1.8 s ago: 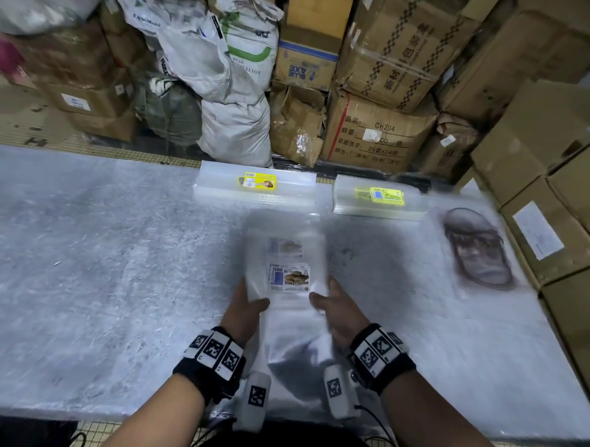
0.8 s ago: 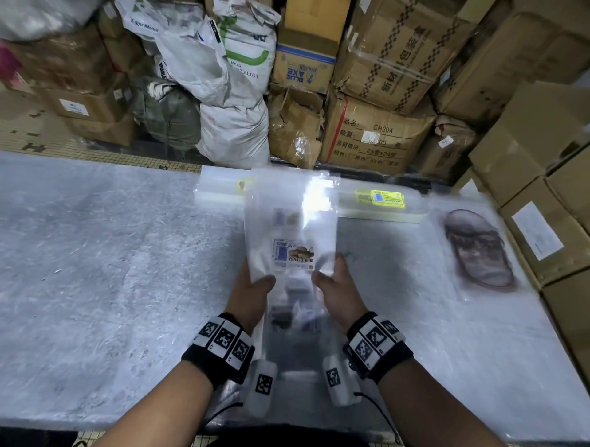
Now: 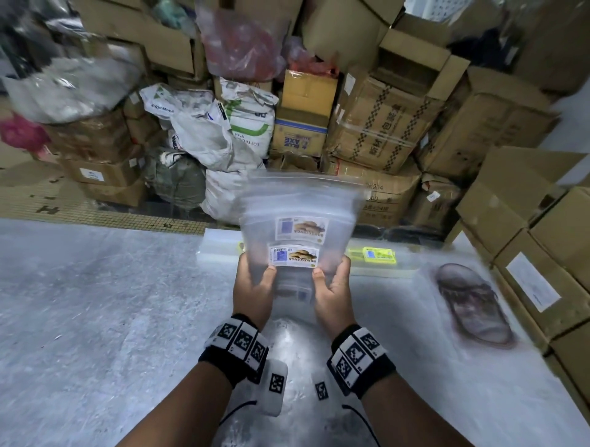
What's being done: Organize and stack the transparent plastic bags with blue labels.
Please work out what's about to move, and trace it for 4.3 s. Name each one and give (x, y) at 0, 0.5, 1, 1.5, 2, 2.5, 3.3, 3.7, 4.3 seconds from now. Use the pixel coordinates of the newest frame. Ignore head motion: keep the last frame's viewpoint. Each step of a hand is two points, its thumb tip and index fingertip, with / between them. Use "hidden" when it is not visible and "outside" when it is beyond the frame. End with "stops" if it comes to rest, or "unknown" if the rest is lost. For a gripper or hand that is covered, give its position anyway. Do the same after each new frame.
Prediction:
stack of transparent plastic bags with blue labels: (297, 253) (298, 254) (303, 234) (296, 243) (304, 232) (304, 227) (294, 294) (287, 381) (291, 385)
left hand: (274, 264)/(265, 248) (278, 262)/(262, 246) (276, 245)/(264, 221) (272, 253)/(269, 239) (282, 243)/(272, 225) (278, 239)/(277, 220) (275, 289)/(270, 269) (263, 363)/(265, 346) (275, 383)/(267, 354)
right hand: (316, 266)/(327, 250) (319, 264)/(338, 244) (324, 248)/(337, 231) (318, 259)/(329, 240) (324, 252)/(336, 233) (326, 253)/(335, 234) (323, 299)/(319, 281) (313, 373)/(312, 354) (318, 380)/(319, 361)

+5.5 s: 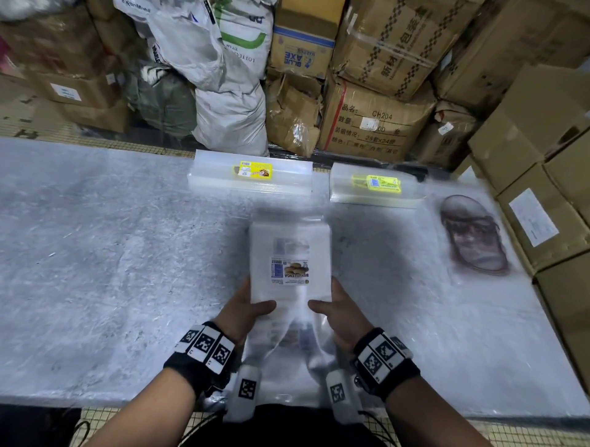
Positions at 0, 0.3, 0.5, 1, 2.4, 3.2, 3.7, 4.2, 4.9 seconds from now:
stack of transparent plastic bags with blue labels: (290, 304) (292, 278) (300, 201) (302, 168) (297, 175) (290, 281) stops
left hand: (278, 308)/(273, 271) (276, 285)/(279, 265) (281, 222)/(284, 203) (282, 195)/(273, 183) (281, 200)/(283, 185) (273, 294)/(277, 271) (275, 295)/(275, 263) (273, 291)/(273, 262) (279, 295)/(276, 267)
right hand: (311, 306)/(310, 279) (310, 282)/(309, 259) (317, 220)/(322, 200) (315, 201)/(328, 177) (312, 206)/(318, 184) (321, 250)/(322, 250) (319, 212)/(317, 210) (327, 206)/(324, 202) (334, 205)/(332, 201)

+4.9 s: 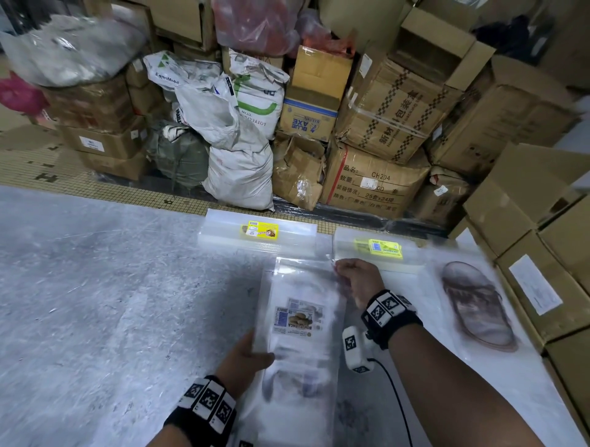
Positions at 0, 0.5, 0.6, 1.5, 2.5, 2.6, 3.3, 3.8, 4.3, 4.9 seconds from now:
stack of transparent plastic bags with blue labels: (295, 350) (298, 353) (298, 354) (295, 362) (292, 359) (291, 359) (300, 376) (292, 356) stops
small bunch of transparent plastic bags with blue labels: hidden (321, 288) (326, 279) (354, 303) (363, 294) (372, 285) (330, 290) hidden hidden hidden
left hand: (280, 367)/(278, 333) (277, 363)/(275, 331) (279, 365)/(276, 333) (279, 365)/(278, 337) (271, 354)/(268, 334) (267, 351)/(264, 335) (297, 306)/(303, 303) (272, 340)/(274, 321) (271, 338)/(272, 333) (277, 333)/(258, 328)
right hand: (338, 270)/(336, 266) (361, 241)/(357, 242) (364, 244)/(360, 246) (373, 271)/(380, 269) (384, 297)/(385, 278) (395, 284)/(399, 269) (355, 309)/(352, 278) (319, 338)/(323, 315) (315, 341)/(324, 324) (318, 347)/(314, 341)

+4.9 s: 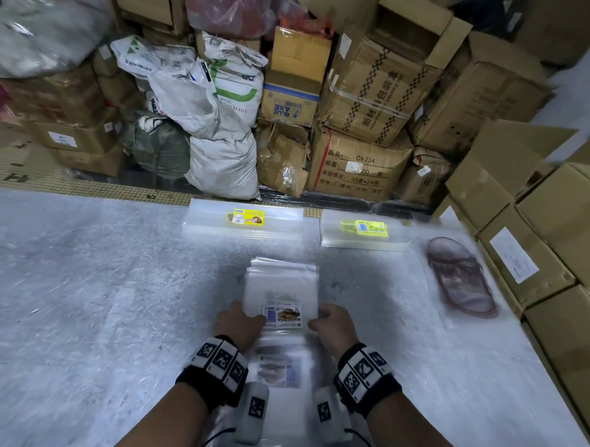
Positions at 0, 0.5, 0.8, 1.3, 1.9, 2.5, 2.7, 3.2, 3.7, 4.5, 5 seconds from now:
stack of transparent plastic bags with blue labels: (280, 339) (284, 341) (285, 341) (287, 344) (279, 343) (278, 340) (278, 338) (280, 337) (279, 331) (282, 323) (294, 231)
left hand: (268, 317)/(250, 313) (264, 322)/(253, 317) (272, 324)/(257, 313) (276, 337)/(276, 303) (261, 322)/(270, 315) (259, 346)/(258, 301) (259, 341)/(256, 301) (259, 345)/(263, 291) (257, 342)/(262, 305) (265, 328)/(270, 306) (272, 241)/(265, 231)
right hand: (310, 327)/(305, 322) (315, 332)/(317, 331) (317, 332)/(317, 330) (316, 332)/(315, 327) (304, 326)/(300, 315) (300, 320)/(301, 310) (297, 333)/(299, 310) (300, 332)/(301, 311) (296, 333)/(301, 302) (297, 339)/(298, 296) (310, 253)/(322, 229)

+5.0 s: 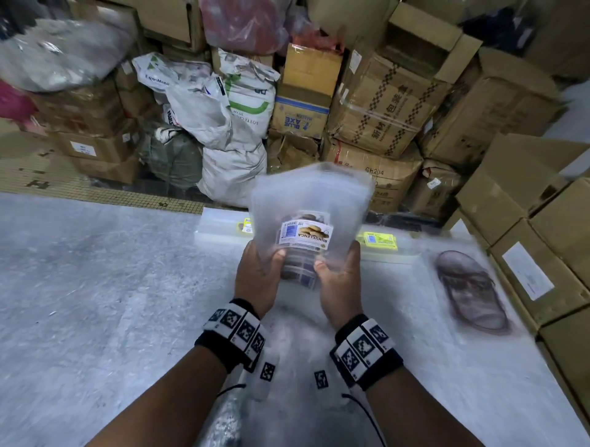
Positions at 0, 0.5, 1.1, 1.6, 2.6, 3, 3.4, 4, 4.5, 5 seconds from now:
stack of transparent plastic bags with blue labels: (304, 241) (306, 241) (300, 235) (306, 234) (305, 235) (302, 236) (306, 224) (294, 275) (289, 325) (277, 302)
left hand: (282, 251)/(275, 241) (286, 250)/(276, 231) (281, 245)/(274, 231) (284, 236)/(277, 218) (278, 245)/(276, 224) (280, 249)/(276, 228) (279, 236)/(277, 219) (279, 269)/(283, 250) (278, 331)/(271, 311) (277, 313)/(252, 305)
right hand: (319, 263)/(331, 240) (329, 260)/(339, 237) (318, 253)/(328, 236) (327, 251)/(336, 235) (331, 256)/(338, 235) (324, 252)/(331, 237) (325, 245)/(330, 233) (322, 276)/(318, 255) (315, 321)/(309, 315) (354, 306)/(320, 330)

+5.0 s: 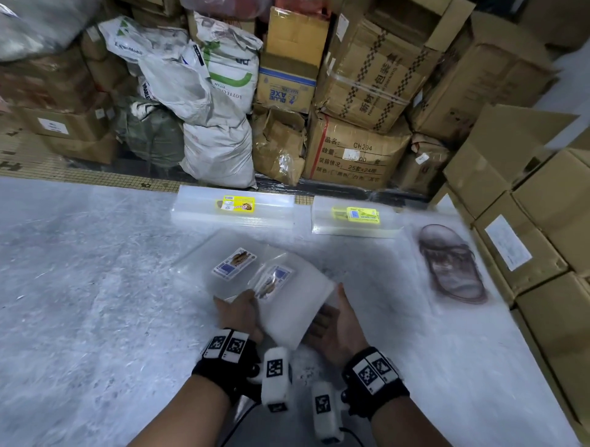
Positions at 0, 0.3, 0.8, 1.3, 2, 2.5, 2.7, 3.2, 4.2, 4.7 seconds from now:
stack of transparent plastic bags with blue labels: (256, 279) (259, 282) (275, 291) (296, 304) (294, 307) (290, 310) (287, 276) (274, 241) (273, 234) (275, 226)
left hand: (257, 290)/(231, 282) (264, 296)/(236, 288) (263, 303)/(247, 299) (243, 289)/(249, 300) (243, 298)/(245, 295) (236, 301)/(238, 290) (229, 268)/(230, 261) (224, 251)/(208, 236) (228, 239)/(222, 231) (224, 231)/(224, 229)
right hand: (333, 280)/(300, 305) (322, 284)/(295, 291) (322, 307)/(323, 291) (347, 306)/(346, 290) (346, 299)/(347, 294) (348, 305)/(343, 293) (342, 279)/(341, 262) (320, 251)/(339, 249) (321, 257)/(328, 244) (323, 240)/(327, 234)

